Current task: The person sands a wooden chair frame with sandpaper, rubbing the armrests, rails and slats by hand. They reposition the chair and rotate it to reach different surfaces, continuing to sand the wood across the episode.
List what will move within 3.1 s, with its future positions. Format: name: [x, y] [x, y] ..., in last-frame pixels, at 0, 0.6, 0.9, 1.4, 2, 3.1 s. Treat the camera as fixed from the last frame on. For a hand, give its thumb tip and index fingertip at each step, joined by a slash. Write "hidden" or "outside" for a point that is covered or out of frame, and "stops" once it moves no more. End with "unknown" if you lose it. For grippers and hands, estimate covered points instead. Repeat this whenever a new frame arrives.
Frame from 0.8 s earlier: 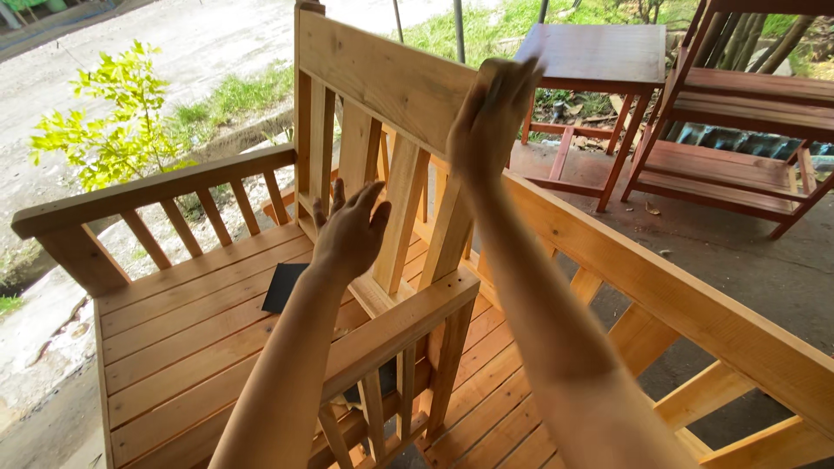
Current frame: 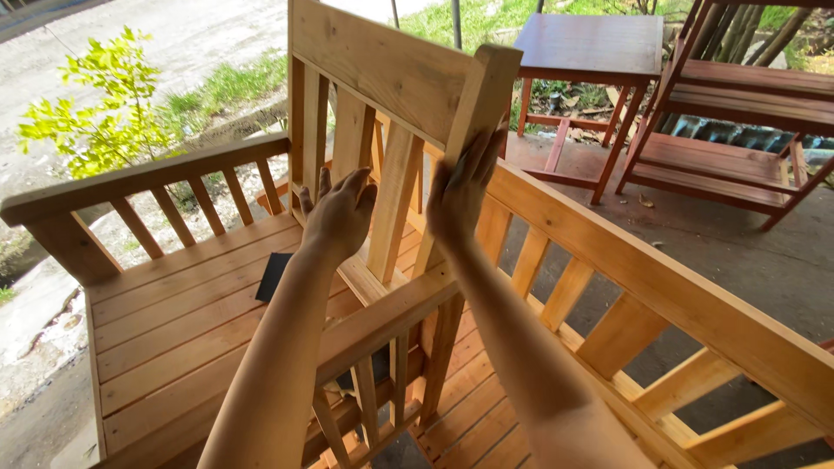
worn folded sandpaper piece: [487, 154] [477, 257] [459, 270] [421, 274] [316, 362] [215, 422]
left hand: [374, 189]/[367, 169] [401, 287]/[391, 281] [380, 297]/[354, 299] [257, 349]/[230, 350] [135, 415]/[127, 420] [144, 426]/[186, 391]
right hand: [440, 164]/[483, 134] [433, 277]/[444, 251] [421, 285]/[422, 261] [370, 303]/[369, 263] [277, 369]/[318, 332] [175, 439]/[221, 391]

